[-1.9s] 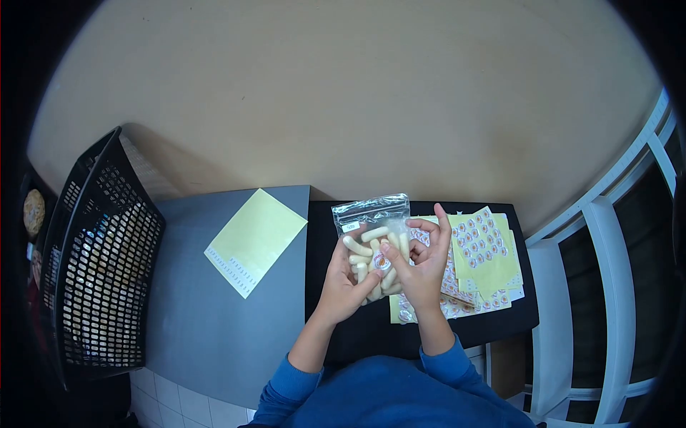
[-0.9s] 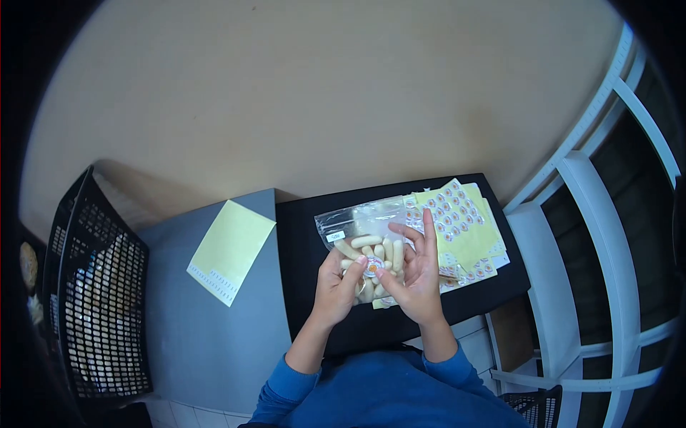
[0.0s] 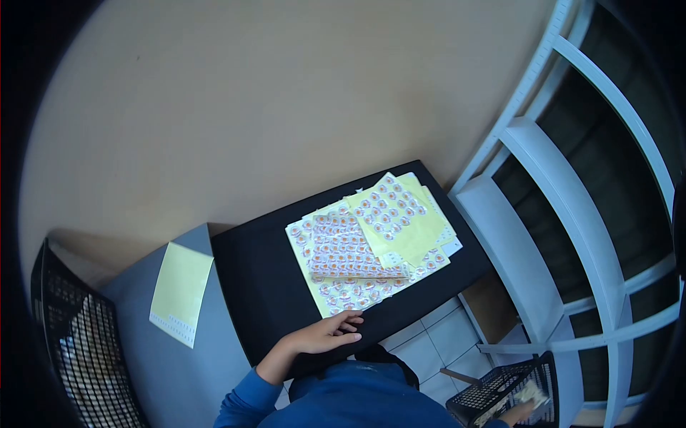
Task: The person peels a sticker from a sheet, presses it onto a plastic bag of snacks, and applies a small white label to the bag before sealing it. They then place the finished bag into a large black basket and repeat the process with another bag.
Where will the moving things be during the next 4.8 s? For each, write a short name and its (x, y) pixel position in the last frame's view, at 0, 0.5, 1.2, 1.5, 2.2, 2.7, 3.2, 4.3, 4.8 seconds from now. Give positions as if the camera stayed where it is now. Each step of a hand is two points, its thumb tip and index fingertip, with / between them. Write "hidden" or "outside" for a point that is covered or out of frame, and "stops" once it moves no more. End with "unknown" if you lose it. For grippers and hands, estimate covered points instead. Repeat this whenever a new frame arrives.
large black plastic basket: (80, 348) (80, 348) (80, 348) (78, 375) (91, 370) stops
left hand: (356, 337)/(360, 313) (252, 341)/(249, 317) unknown
right hand: (538, 397)/(537, 404) (552, 332)/(556, 327) (227, 406)/(211, 399) (223, 402)/(208, 396) (211, 406)/(199, 401) (213, 402)/(203, 399) (207, 379)/(193, 368) (218, 419)/(208, 413) (216, 416)/(206, 412)

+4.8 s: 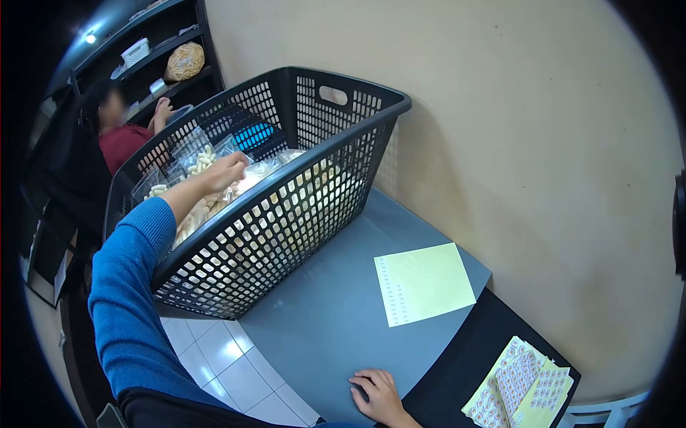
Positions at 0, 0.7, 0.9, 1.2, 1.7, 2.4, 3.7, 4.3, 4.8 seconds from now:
large black plastic basket: (257, 195) (257, 195) (257, 195) (257, 195) (257, 195) (257, 195) (257, 195) (244, 221) (240, 217)
yellow sheet of small white labels: (423, 284) (423, 284) (423, 284) (423, 284) (423, 284) (447, 300) (472, 365) stops
clear bag of long stick snacks: (257, 174) (195, 271) stops
bunch of clear bags of short white snacks: hidden hidden (247, 165) (230, 123) (397, 180) (363, 329) (295, 318) stops
left hand: (252, 165)/(253, 161) (228, 210)/(232, 186) (225, 188)/(235, 159) (209, 125)/(225, 87) (377, 208)/(431, 124) (351, 338)/(363, 307) (84, 306)/(87, 285) (119, 261)/(115, 235) (122, 261)/(117, 241)
right hand: (356, 389)/(355, 381) (357, 386)/(357, 378) (358, 387)/(357, 378) (358, 389)/(357, 381) (409, 379)/(429, 344) (481, 312)/(497, 306) (357, 336)/(389, 301) (157, 186)/(188, 175) (162, 202)/(191, 192)

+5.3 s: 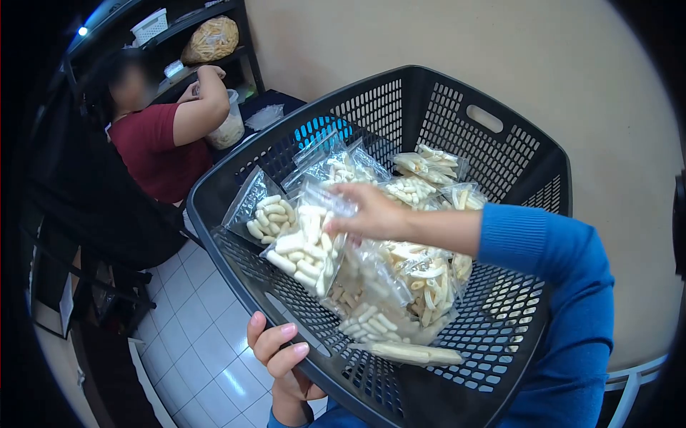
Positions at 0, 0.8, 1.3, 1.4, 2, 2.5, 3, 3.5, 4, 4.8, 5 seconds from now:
clear bag of long stick snacks: (407, 351) (407, 351) (407, 351) (407, 351) (404, 323) (432, 290) (418, 204) (425, 108) (408, 163) stops
bunch of clear bags of short white snacks: (327, 246) (591, 213) hidden hidden hidden hidden hidden hidden hidden hidden hidden
left hand: (337, 372)/(301, 347) (317, 335)/(289, 341) (318, 345)/(288, 341) (319, 337)/(289, 340) (333, 364)/(304, 340) (329, 328)/(307, 334) (329, 330)/(301, 341) (319, 342)/(294, 340) (326, 355)/(290, 340) (339, 358)/(314, 339) (333, 362)/(309, 341)
right hand: (325, 230)/(328, 201) (601, 210)/(608, 208) (535, 263)/(534, 266) (545, 251)/(564, 243) (377, 310)/(347, 287) (439, 250)/(427, 247) (443, 168)/(445, 164) (448, 110)/(452, 116) (458, 245)/(448, 186) (424, 283)/(422, 260) (425, 271)/(415, 249)

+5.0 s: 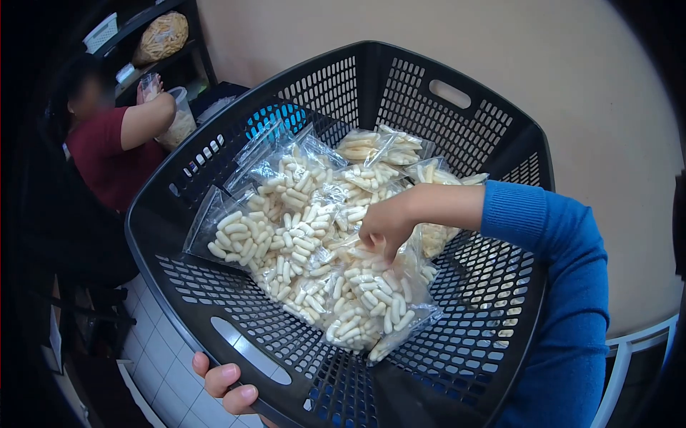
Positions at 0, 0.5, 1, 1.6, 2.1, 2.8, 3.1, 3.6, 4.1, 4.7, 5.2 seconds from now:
large black plastic basket: (345, 235) (344, 239) (342, 244) (341, 261) (341, 265) (342, 264) stops
clear zip bag of short white snacks: (353, 324) (361, 341) (352, 326) (349, 326) (352, 320) (365, 310) (366, 307) (368, 308) stops
left hand: (293, 398)/(259, 383) (286, 396)/(253, 379) (281, 398)/(244, 377) (273, 385)/(252, 384) (274, 377)/(247, 384) (279, 389)/(244, 381) (281, 389)/(249, 380) (281, 374)/(251, 382) (280, 390)/(243, 381) (279, 382)/(250, 380) (270, 381)/(238, 380)
right hand: (391, 269)/(379, 243) (377, 337)/(337, 338) (395, 315)/(371, 325) (391, 344)/(382, 344) (384, 338)/(374, 339) (382, 343)/(364, 349) (370, 346)/(358, 345) (376, 346)/(375, 340) (375, 353)/(378, 351) (372, 351)/(371, 348) (368, 346)/(359, 338)

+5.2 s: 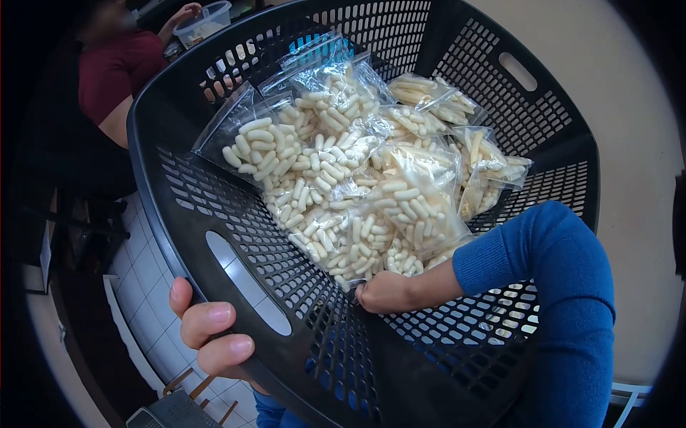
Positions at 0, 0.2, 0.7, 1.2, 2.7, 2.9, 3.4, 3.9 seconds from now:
large black plastic basket: (362, 200) (362, 202) (361, 200) (361, 203) (393, 150) stops
clear zip bag of short white snacks: (388, 257) (388, 247) (385, 254) (376, 248) (527, 379) (529, 378) (529, 355) (538, 347)
single white snack piece: hidden hidden hidden hidden (529, 389) (525, 394) (559, 356) hidden
left hand: (271, 333)/(228, 327) (281, 335)/(239, 324) (278, 335)/(245, 336) (285, 335)/(247, 327) outside (505, 393)/(534, 331) (527, 364)/(536, 337) (537, 351)/(548, 333)
right hand: (370, 301)/(363, 290) (374, 292)/(379, 289) (376, 304)/(373, 298) (376, 300)/(378, 294) (523, 395)/(526, 386) (523, 398)/(524, 392) (553, 361)/(558, 349) (559, 359)/(563, 348)

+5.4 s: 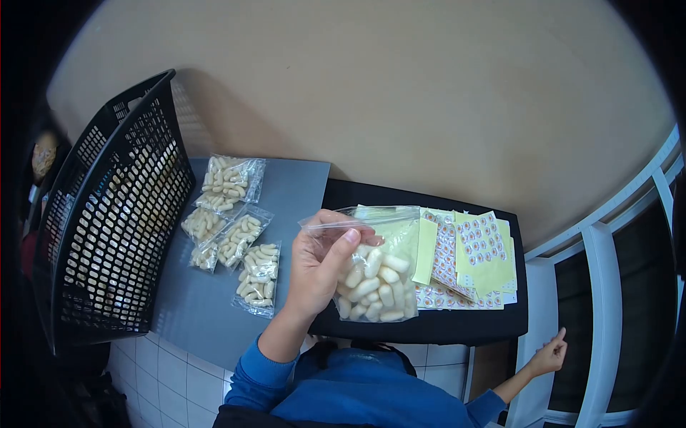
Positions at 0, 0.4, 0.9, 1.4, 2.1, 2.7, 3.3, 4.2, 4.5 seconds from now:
clear zip bag of short white snacks: (373, 267) (375, 268) (372, 286) (369, 282) (397, 288) (362, 287) (358, 277) (372, 276) (365, 274)
left hand: (354, 233)/(358, 230) (362, 239)/(366, 239) (366, 274)/(368, 273) (368, 273)/(359, 272) (393, 274)/(383, 274) (357, 269)/(348, 268) (359, 267)/(325, 224) (365, 264)/(329, 225) (362, 264)/(323, 222)
right hand: (558, 335)/(561, 332) (536, 310)/(559, 300) (380, 274)/(387, 255) (380, 273)/(385, 264) (402, 271)/(407, 264) (367, 266)/(373, 263) (378, 262)/(380, 256) (409, 252)/(408, 249) (392, 255)/(393, 252)

